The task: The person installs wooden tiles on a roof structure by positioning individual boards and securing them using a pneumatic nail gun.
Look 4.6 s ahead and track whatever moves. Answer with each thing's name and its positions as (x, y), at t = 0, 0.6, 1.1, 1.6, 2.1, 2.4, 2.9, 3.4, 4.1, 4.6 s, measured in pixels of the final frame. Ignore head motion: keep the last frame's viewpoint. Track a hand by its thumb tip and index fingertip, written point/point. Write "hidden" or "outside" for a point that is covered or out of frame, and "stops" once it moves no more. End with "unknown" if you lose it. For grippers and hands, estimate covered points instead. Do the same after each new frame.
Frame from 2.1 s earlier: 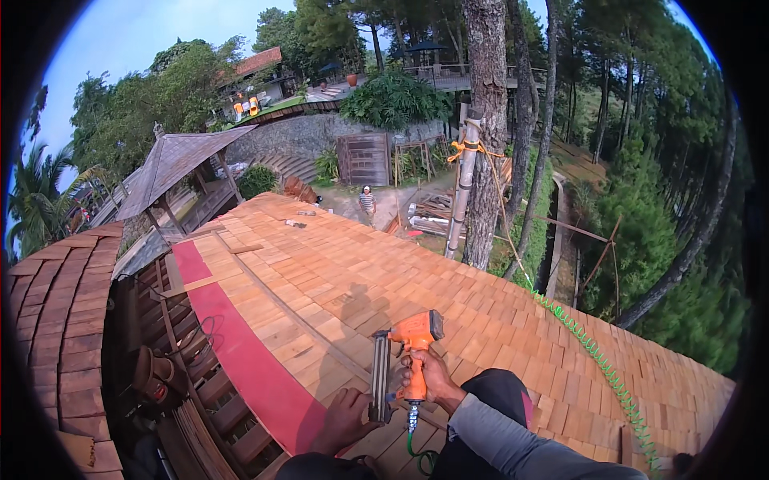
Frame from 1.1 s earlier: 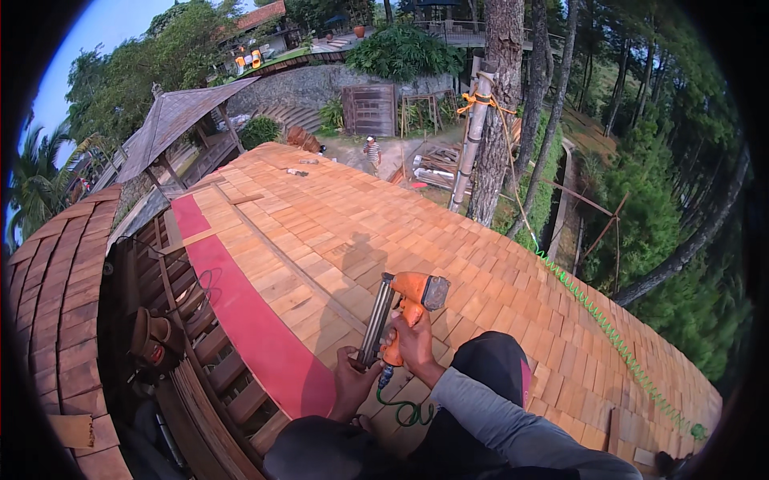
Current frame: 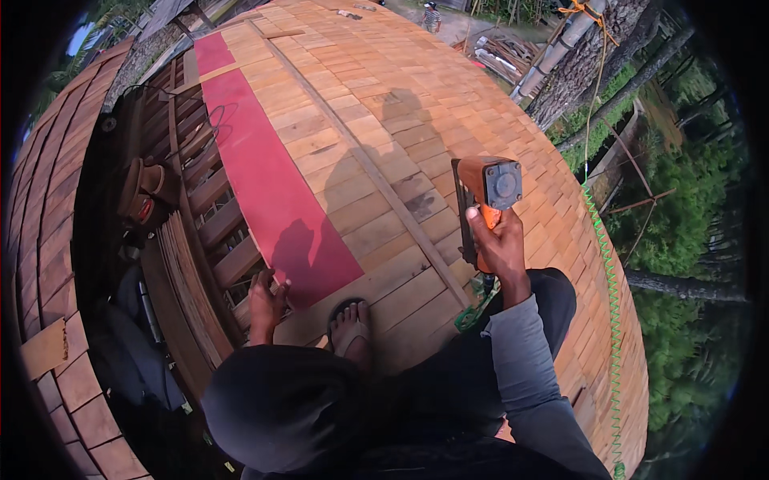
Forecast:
orange pneumatic nail gun: (487, 202) (446, 204) (420, 200) (427, 217) (447, 208) (483, 203) (482, 208) (441, 198) (446, 200) (454, 202)
wooden shingle board: hidden hidden hidden hidden (206, 200) (316, 251) (307, 285) (317, 291) (311, 259) (303, 259)
left hand: (286, 282)/(272, 270) (231, 299)/(215, 296) (196, 337)/(198, 341) (181, 348)/(181, 358) (213, 304)/(204, 305) (342, 239)/(330, 215) (334, 288)/(314, 258) (327, 297)/(312, 272) (314, 262)/(310, 257) (297, 247)/(296, 248)
right hand: (470, 210)/(477, 208) (432, 226)/(438, 221) (408, 227)/(414, 215) (412, 241)/(422, 232) (435, 226)/(443, 217) (479, 206)/(489, 207) (473, 204)/(480, 201) (427, 205)/(433, 201) (433, 208)/(442, 214) (441, 211)/(451, 219)

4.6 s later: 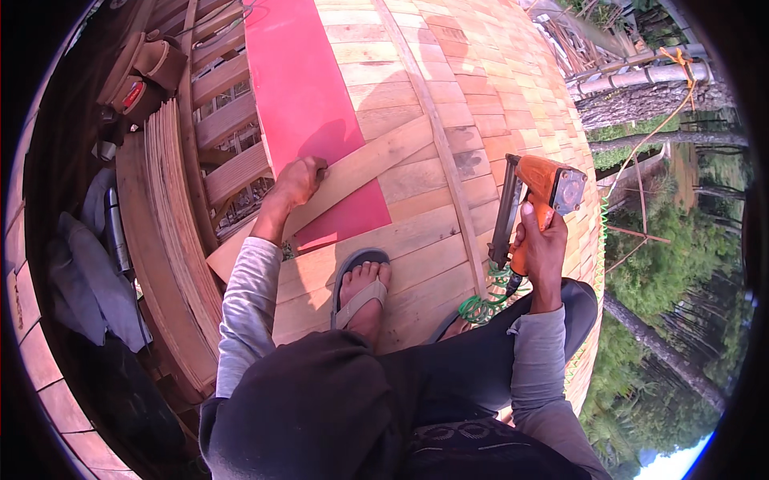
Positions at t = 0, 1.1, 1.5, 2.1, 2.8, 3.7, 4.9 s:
orange pneumatic nail gun: (538, 198) (533, 196) (529, 195) (523, 200) (504, 194) (429, 223) (224, 248)
wooden shingle board: (327, 186) (337, 216) (329, 207) (321, 202) (347, 222) (334, 224) (331, 224)
left hand: (324, 170)/(322, 170) (338, 204)/(334, 188) (331, 197)/(318, 189) (329, 195)/(312, 183) (340, 220)/(322, 203) (337, 230)/(325, 205) (222, 296)/(167, 270)
right hand: (524, 202)/(525, 212) (517, 200)/(517, 210) (512, 202)/(512, 207) (507, 207)/(508, 211) (487, 204)/(492, 200) (426, 245)/(429, 228) (240, 271)/(235, 247)

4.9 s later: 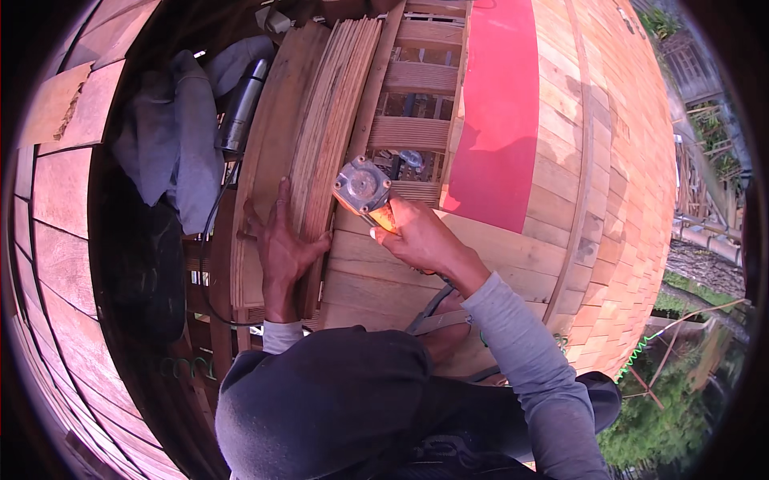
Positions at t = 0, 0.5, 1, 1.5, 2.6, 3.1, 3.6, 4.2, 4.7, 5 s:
orange pneumatic nail gun: (370, 198) (350, 222) (543, 283) (629, 330) (628, 316) (623, 322) (617, 291) (568, 259) (549, 249) (548, 256)
wooden shingle board: hidden hidden hidden hidden (456, 95) (472, 193) (486, 204) (479, 200) stops
left hand: (323, 236)/(282, 177) (325, 238)/(285, 179) (290, 208)/(291, 210) (264, 201)/(262, 202) (308, 166)/(314, 162) (458, 163)/(438, 158) (453, 169)/(432, 155) (444, 171)/(427, 158) (445, 171)/(429, 159) (452, 172)/(426, 166)
right hand: (376, 230)/(380, 204) (369, 255)/(369, 225) (541, 310)/(550, 276) (607, 346)/(613, 338) (609, 332)/(618, 319) (602, 337)/(608, 331) (602, 307)/(612, 295) (558, 261)/(562, 258) (536, 263)/(539, 252) (534, 270)/(536, 260)

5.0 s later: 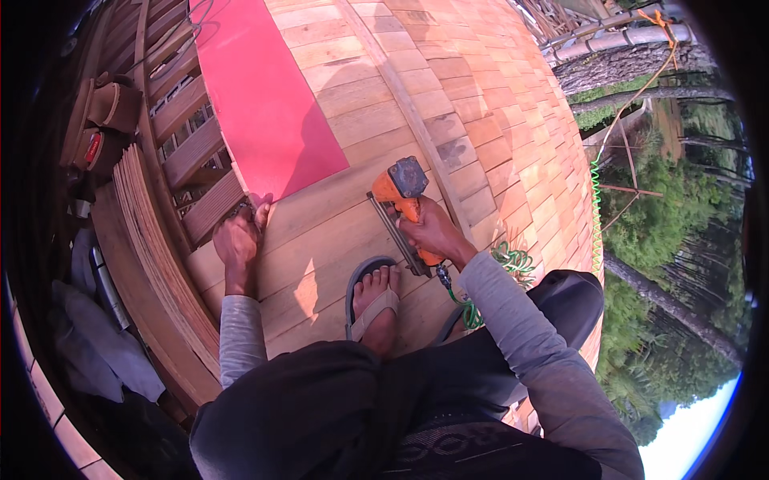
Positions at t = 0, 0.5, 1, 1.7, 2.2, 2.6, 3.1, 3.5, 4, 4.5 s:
orange pneumatic nail gun: (404, 198) (387, 182) (212, 234) (197, 268) (429, 196) (549, 163) (529, 152) (558, 172) (547, 171) (488, 137)
wooden shingle board: (308, 208) (284, 221) (316, 203) stops
wooden shingle board: hidden hidden hidden hidden hidden hidden (74, 258) (328, 165) (288, 179) (301, 180)
left hand: (268, 205)/(251, 215) (248, 230)/(228, 221) (228, 332)/(177, 327) (223, 325)/(178, 318) (168, 322)/(172, 324) (156, 315)/(156, 318) (119, 393)/(111, 382) (307, 144)/(282, 153) (270, 165)/(254, 176) (258, 197)/(232, 192)
right hand: (400, 222)/(397, 211) (381, 196)/(378, 186) (220, 260)/(215, 244) (222, 295)/(214, 273) (457, 233)/(454, 192) (541, 205)/(547, 174) (525, 192)/(526, 165) (547, 185)/(551, 176) (539, 184)/(542, 175) (473, 156)/(482, 149)

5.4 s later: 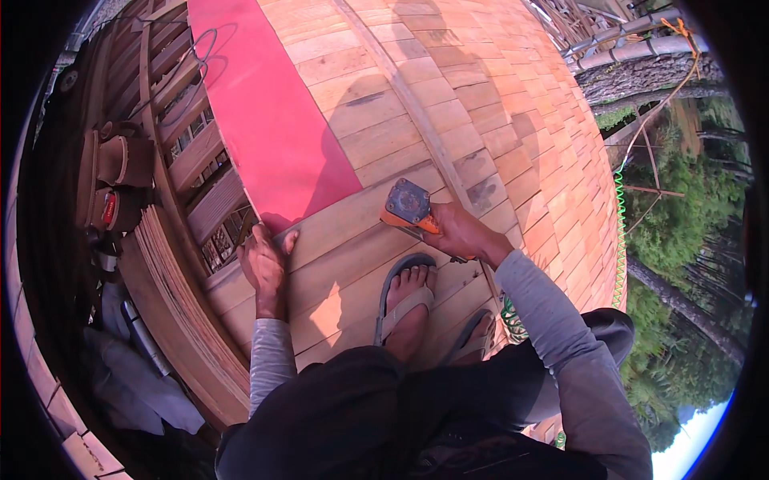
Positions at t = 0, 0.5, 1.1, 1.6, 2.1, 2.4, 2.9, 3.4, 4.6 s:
orange pneumatic nail gun: (412, 210) (404, 194) (213, 265) (219, 296) (282, 161) (484, 109) (517, 87) (588, 79) (447, 98)
wooden shingle board: (327, 224) (312, 232) (318, 221) stops
wooden shingle board: hidden hidden hidden hidden hidden hidden (150, 338) (208, 205) (302, 202)
left hand: (292, 234)/(266, 234) (297, 231)/(270, 232) (243, 342)/(188, 326) (239, 336)/(183, 321) (226, 332)/(180, 325) (221, 339)/(201, 331) (158, 368)/(158, 378) (204, 157)/(200, 161) (312, 174)/(301, 169)
right hand: (424, 237)/(418, 218) (408, 213)/(405, 200) (228, 291)/(224, 272) (240, 313)/(234, 296) (312, 191)/(300, 164) (494, 152)/(489, 131) (515, 122)/(515, 112) (566, 113)/(567, 113) (431, 133)/(439, 109)

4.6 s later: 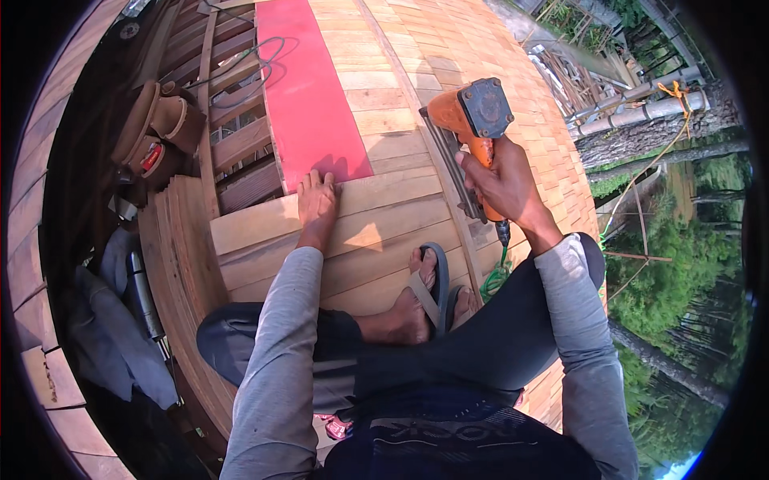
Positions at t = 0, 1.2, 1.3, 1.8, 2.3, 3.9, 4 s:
orange pneumatic nail gun: (473, 132) (407, 186) (417, 174) (401, 173) (225, 200) (244, 223) (240, 219)
wooden shingle board: (330, 204) (328, 213) (338, 203) (339, 186) (299, 202) stops
left hand: (339, 186)/(329, 180) (337, 186)/(328, 183) (346, 178)/(342, 176) (316, 244)/(301, 223) (325, 276)/(300, 247) (443, 303)/(440, 289) (442, 298)/(438, 284)
right hand: (459, 154)/(466, 140) (408, 204)/(407, 190) (417, 192)/(415, 179) (410, 188)/(405, 175) (237, 218)/(233, 211) (259, 237)/(252, 228) (256, 235)/(249, 227)

